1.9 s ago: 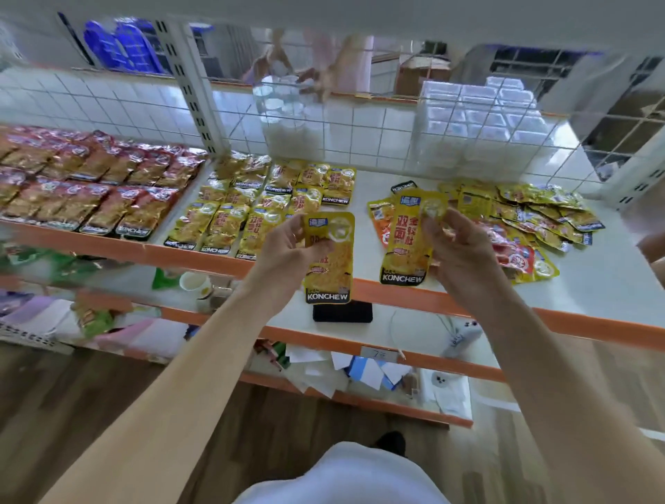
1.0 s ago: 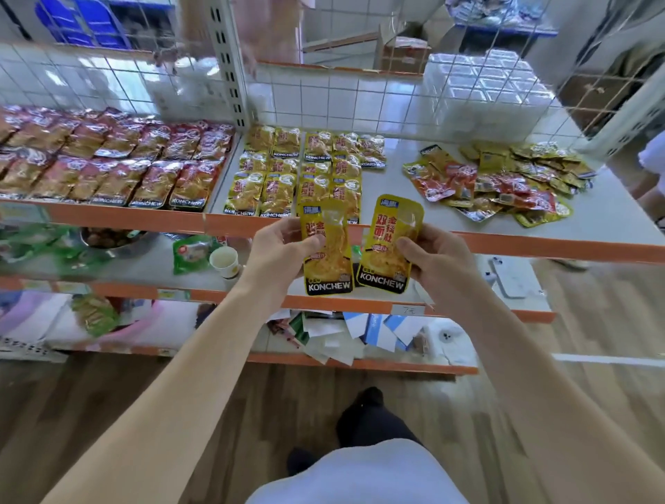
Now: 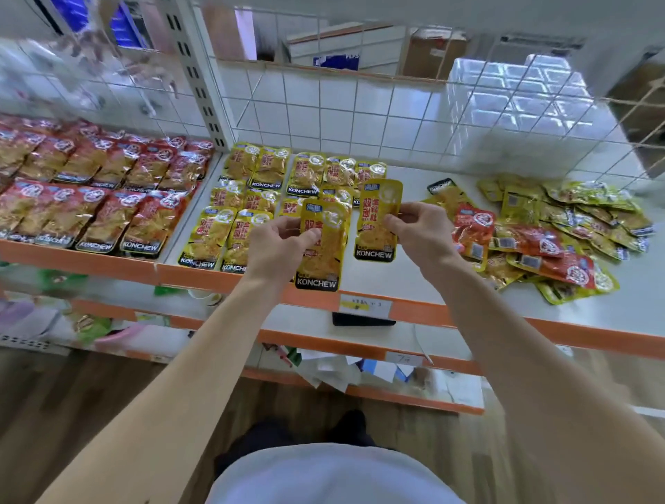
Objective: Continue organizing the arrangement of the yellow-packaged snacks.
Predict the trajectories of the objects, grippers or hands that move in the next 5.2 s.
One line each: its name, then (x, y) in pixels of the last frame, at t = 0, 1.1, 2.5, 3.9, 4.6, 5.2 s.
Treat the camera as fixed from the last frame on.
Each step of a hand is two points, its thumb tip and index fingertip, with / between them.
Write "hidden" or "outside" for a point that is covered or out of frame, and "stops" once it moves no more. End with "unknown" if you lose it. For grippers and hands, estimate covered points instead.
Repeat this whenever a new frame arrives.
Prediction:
yellow snack packet: (321, 244) (351, 237) (356, 258) stops
left hand: (321, 227)/(310, 221) (353, 220)/(346, 217) (321, 245)/(321, 219) (326, 244)/(322, 216) (434, 275)/(442, 222) (570, 285)/(576, 235)
right hand: (385, 216)/(384, 211) (395, 212)/(398, 211) (347, 255)/(358, 217) (360, 250)/(376, 212) (477, 282)/(511, 238) (610, 273)/(630, 242)

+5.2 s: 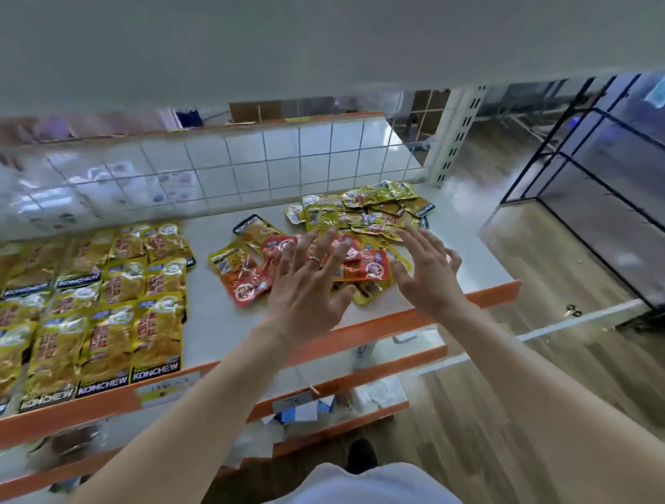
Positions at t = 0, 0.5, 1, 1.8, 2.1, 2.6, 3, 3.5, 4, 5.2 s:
yellow snack packet: hidden (391, 234) (426, 249) (479, 243) (488, 227) (365, 241) (271, 271) (150, 331) (191, 318) (239, 252)
yellow snack packet: hidden hidden (393, 224) (417, 262) (432, 205) (310, 253) (203, 313) (1, 422) (69, 362) (196, 233)
left hand: (354, 287)/(347, 240) (392, 264)/(383, 230) (404, 245)/(391, 225) (405, 259)/(431, 245) (425, 217)/(423, 204) (328, 250)/(293, 233) (182, 308)/(166, 301) outside/(1, 406) (71, 367)/(67, 351) (195, 229)/(187, 228)
right hand: (392, 260)/(399, 229) (405, 243)/(400, 224) (435, 251)/(439, 232) (476, 244)/(481, 239) (484, 228)/(486, 221) (363, 243)/(361, 229) (270, 276)/(260, 259) (146, 330)/(131, 323) (187, 311)/(179, 315) (242, 244)/(231, 241)

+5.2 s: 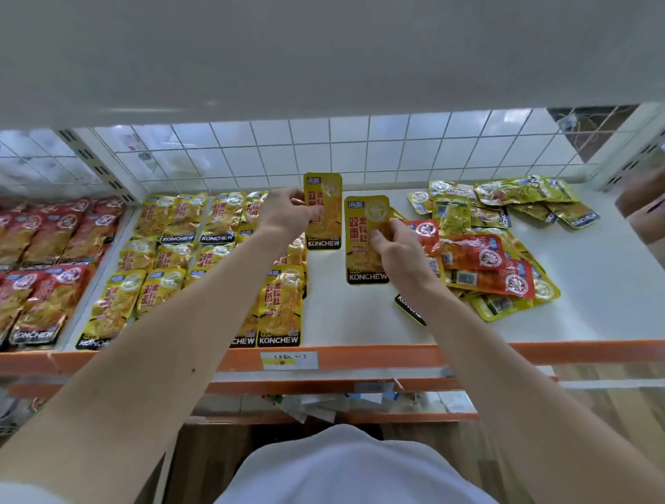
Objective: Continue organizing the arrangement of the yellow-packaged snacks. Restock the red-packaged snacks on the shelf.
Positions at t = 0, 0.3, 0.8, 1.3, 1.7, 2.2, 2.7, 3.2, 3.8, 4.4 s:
yellow snack packet: (367, 239) (355, 237) (333, 239) (324, 247) (319, 247) (318, 247) (323, 243) stops
left hand: (324, 207)/(316, 204) (324, 202)/(309, 203) (300, 205)/(290, 198) (290, 214)/(294, 199) (291, 215)/(293, 203) (289, 221)/(294, 209) (285, 250)/(278, 226) (355, 287)/(340, 240) (468, 323)/(456, 268) (483, 264)/(471, 227)
right hand: (371, 231)/(362, 226) (358, 229)/(352, 225) (336, 231)/(340, 226) (327, 242)/(344, 222) (313, 251)/(320, 223) (313, 253)/(320, 222) (326, 256)/(330, 221) (401, 285)/(413, 240) (528, 310)/(541, 270) (553, 222)/(556, 187)

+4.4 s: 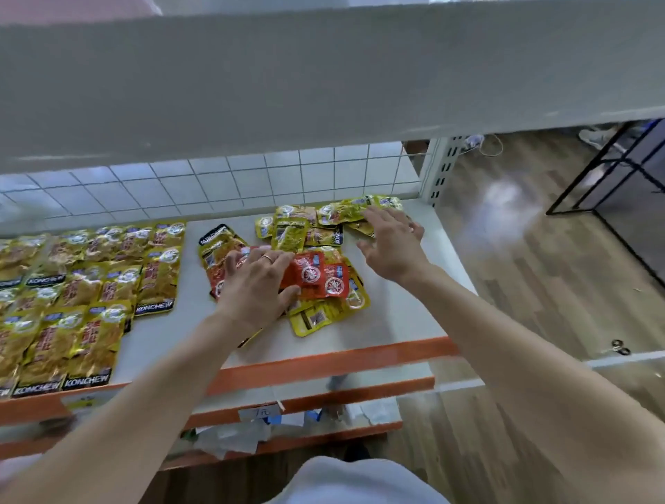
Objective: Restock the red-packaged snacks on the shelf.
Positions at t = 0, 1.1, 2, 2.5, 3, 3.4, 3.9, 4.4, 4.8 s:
red snack packet: (320, 283) (207, 284) outside outside (36, 355) (47, 354) (15, 360) outside outside
yellow snack packet: hidden (287, 238) (98, 368) (114, 358) (156, 330) (159, 335) (139, 337) (148, 337) (148, 337)
left hand: (300, 281)/(291, 248) (213, 283)/(213, 263) outside outside (30, 342)/(22, 341) (40, 343)/(35, 342) (8, 346)/(5, 347) outside outside
right hand: (361, 237)/(363, 206) (308, 238)/(295, 234) (75, 377)/(80, 372) (95, 359)/(93, 356) (142, 322)/(152, 327) (142, 333)/(175, 308) (110, 346)/(121, 307) outside outside

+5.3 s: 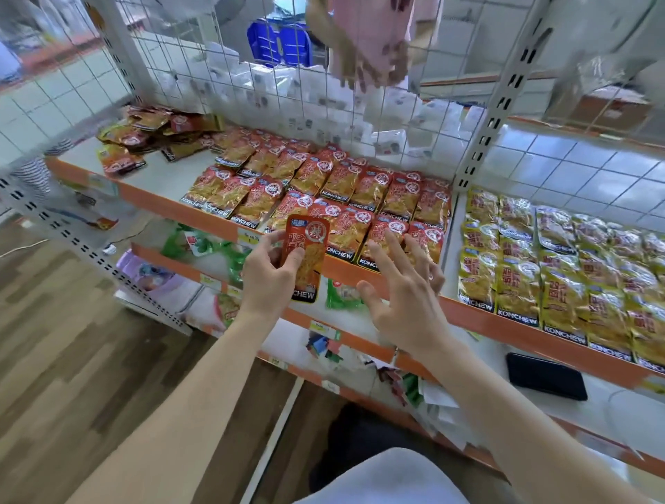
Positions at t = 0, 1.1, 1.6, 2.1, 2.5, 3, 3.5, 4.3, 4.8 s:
red snack packet: (120, 160) (120, 160) (120, 160) (120, 160) (120, 160) (120, 160) (118, 159) (114, 127) (165, 129)
red snack packet: (187, 148) (187, 148) (187, 148) (187, 148) (187, 148) (187, 148) (182, 150) (175, 147) (208, 137)
left hand: (302, 245)/(291, 232) (317, 227)/(320, 211) (313, 230)/(323, 214) (307, 220)/(319, 203) (189, 183)/(185, 161) (102, 168)/(91, 139) (103, 157)/(121, 137) (109, 117)/(114, 119) (166, 134)/(160, 120)
right hand: (359, 284)/(369, 242) (339, 245)/(350, 224) (342, 246)/(348, 220) (335, 226)/(348, 203) (228, 165)/(237, 139) (152, 161)/(155, 137) (156, 161)/(168, 160) (166, 139)/(167, 144) (197, 135)/(196, 126)

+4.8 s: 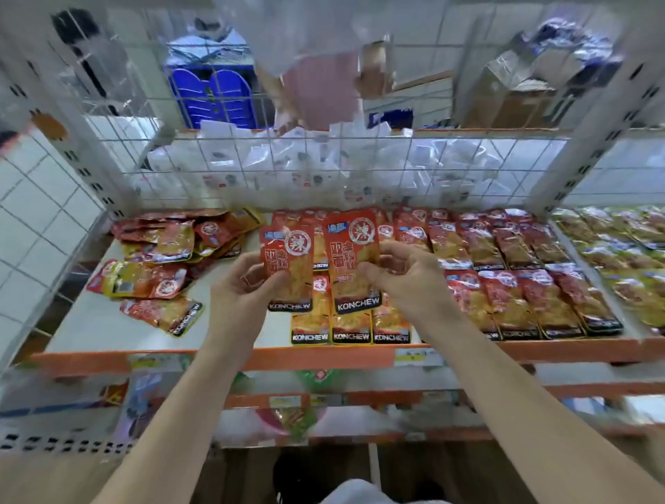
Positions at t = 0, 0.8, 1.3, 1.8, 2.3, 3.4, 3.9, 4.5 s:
red snack packet: (287, 268) (488, 296) (490, 265) (532, 240) (521, 235) stops
red snack packet: (352, 261) (558, 291) (564, 276) (579, 241) (555, 236) (540, 239) stops
left hand: (288, 274)/(281, 260) (493, 293)/(482, 283) (501, 258)/(473, 239) (547, 234)/(513, 223) (533, 229)/(507, 221) (536, 248)/(516, 227) (542, 247)/(525, 226) (647, 284)/(625, 247)
right hand: (356, 267)/(356, 257) (578, 291)/(587, 286) (582, 273)/(587, 272) (607, 237)/(601, 235) (579, 229)/(573, 229) (551, 252)/(549, 228) (560, 252)/(556, 228) outside

